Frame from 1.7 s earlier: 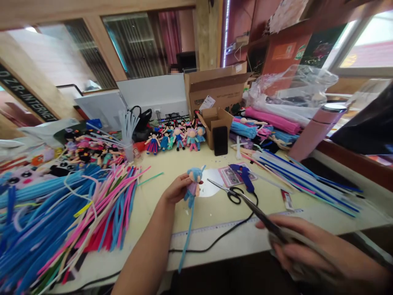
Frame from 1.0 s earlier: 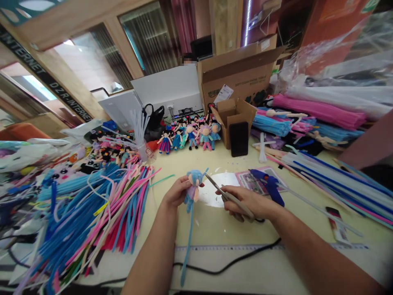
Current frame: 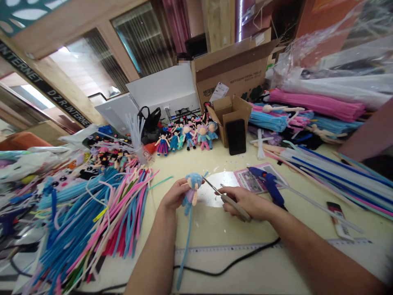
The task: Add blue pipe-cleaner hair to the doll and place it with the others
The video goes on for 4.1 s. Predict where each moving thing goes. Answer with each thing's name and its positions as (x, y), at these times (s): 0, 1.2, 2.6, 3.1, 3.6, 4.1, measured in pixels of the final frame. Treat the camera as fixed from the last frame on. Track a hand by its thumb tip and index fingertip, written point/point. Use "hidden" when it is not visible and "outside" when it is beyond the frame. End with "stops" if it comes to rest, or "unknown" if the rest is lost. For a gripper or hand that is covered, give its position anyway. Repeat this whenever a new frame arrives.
long light-blue pipe cleaner: (185, 250) (187, 246) (188, 244) (187, 244) (186, 237) (184, 236)
right hand: (225, 207)/(216, 200) (221, 202)/(216, 197) (218, 200)/(214, 196) (218, 198)/(214, 198) (220, 195)/(216, 195) (219, 204)/(213, 199)

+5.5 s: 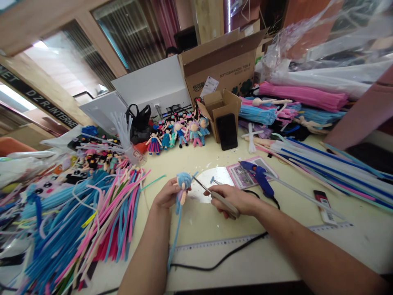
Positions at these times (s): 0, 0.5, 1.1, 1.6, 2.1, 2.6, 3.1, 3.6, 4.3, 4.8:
long light-blue pipe cleaner: (176, 237) (175, 237) (175, 238) (175, 239) (175, 240) (176, 238) (175, 235) (183, 228) (176, 232) (178, 234)
left hand: (182, 188)/(187, 185) (182, 188)/(187, 186) (183, 189)/(187, 185) (183, 189)/(187, 185) (184, 189)/(187, 185) (186, 188)/(189, 186) (176, 187)/(181, 184) (179, 181)/(184, 178) stops

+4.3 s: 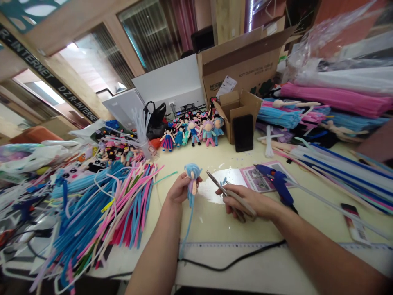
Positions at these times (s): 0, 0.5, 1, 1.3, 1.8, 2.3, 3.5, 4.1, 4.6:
large grey-handled scissors: (231, 196) (231, 198) (226, 212) (227, 202) (231, 200) stops
right hand: (222, 199)/(218, 196) (224, 200)/(221, 196) (229, 217)/(225, 210) (226, 204)/(221, 196) (221, 200)/(222, 201) (221, 198)/(220, 198) (222, 199)/(220, 197) (223, 199)/(220, 197) (220, 196)/(220, 199)

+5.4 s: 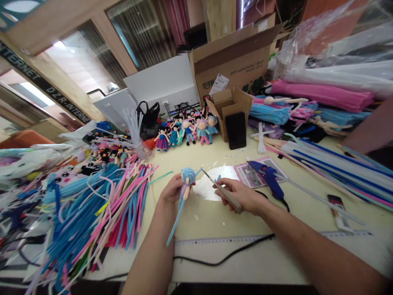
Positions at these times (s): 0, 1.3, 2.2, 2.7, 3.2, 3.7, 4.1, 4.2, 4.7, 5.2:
pipe-cleaner doll with blue hair: (187, 183) (188, 184) (187, 184) (187, 185) (186, 185) (187, 186) (196, 204) (202, 206) (201, 209) (197, 186)
large grey-handled scissors: (223, 193) (221, 192) (222, 197) (222, 197) (223, 196) (224, 199) (228, 203) (233, 205) (236, 210) (236, 210)
long light-blue pipe cleaner: (176, 220) (174, 220) (173, 222) (172, 222) (171, 222) (182, 224) (202, 244) (211, 242) (220, 226) (220, 226)
left hand: (186, 182)/(190, 181) (188, 183)/(192, 183) (187, 183)/(191, 183) (186, 184)/(191, 184) (187, 185)/(190, 184) (188, 180)/(192, 178) (198, 198)/(198, 196) (204, 202)/(203, 201) (203, 203)/(202, 202) (199, 181)/(202, 179)
right hand: (214, 191)/(215, 192) (214, 192)/(212, 191) (213, 202)/(213, 199) (215, 202)/(213, 198) (215, 197)/(214, 198) (214, 201)/(217, 202) (226, 209)/(228, 208) (237, 220)/(237, 211) (272, 214)/(275, 219) (257, 176)/(261, 178)

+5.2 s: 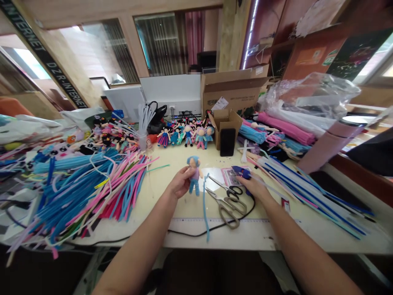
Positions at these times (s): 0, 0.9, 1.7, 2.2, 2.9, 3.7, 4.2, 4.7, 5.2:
pipe-cleaner doll with blue hair: (194, 173) (196, 165) (197, 167) (196, 167) stops
blue hot glue gun: (242, 173) (232, 161) (227, 163) (226, 164) (225, 164) (225, 164) (225, 165) (224, 165) (225, 161)
left hand: (197, 169)/(198, 170) (200, 165)/(197, 160) (198, 167)/(196, 162) (197, 166)/(197, 161) (197, 167)/(195, 162) (197, 169)/(196, 162) (198, 168)/(196, 162) (197, 168)/(196, 162) (195, 164)/(192, 161)
right hand: (238, 175)/(240, 178) (229, 162)/(226, 169) (223, 165)/(221, 173) (223, 165)/(222, 173) (222, 166)/(221, 174) (221, 165)/(221, 174) (221, 167)/(220, 175) (221, 166)/(221, 175) (222, 161)/(221, 171)

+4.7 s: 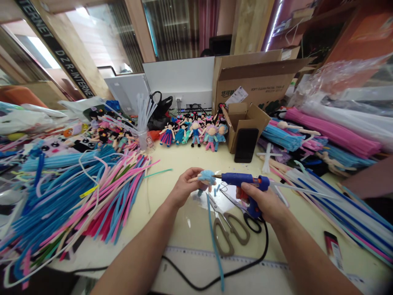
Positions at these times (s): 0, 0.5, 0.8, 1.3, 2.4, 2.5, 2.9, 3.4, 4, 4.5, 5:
blue hot glue gun: (244, 182) (247, 177) (249, 175) (247, 175) (245, 177) (244, 178) (243, 181) (241, 183) stops
left hand: (206, 183)/(204, 173) (203, 177)/(200, 170) (201, 174)/(197, 173) (204, 181)/(201, 169) (206, 183)/(211, 176) (210, 186)/(213, 179) (213, 188)/(215, 181) (211, 190)/(211, 186) (202, 186)/(203, 188) stops
right hand: (240, 184)/(238, 194) (243, 178)/(240, 190) (246, 173)/(241, 185) (244, 174)/(240, 184) (242, 177)/(237, 188) (241, 178)/(237, 190) (238, 184)/(236, 195) (236, 186)/(235, 196) (232, 187)/(234, 196) stops

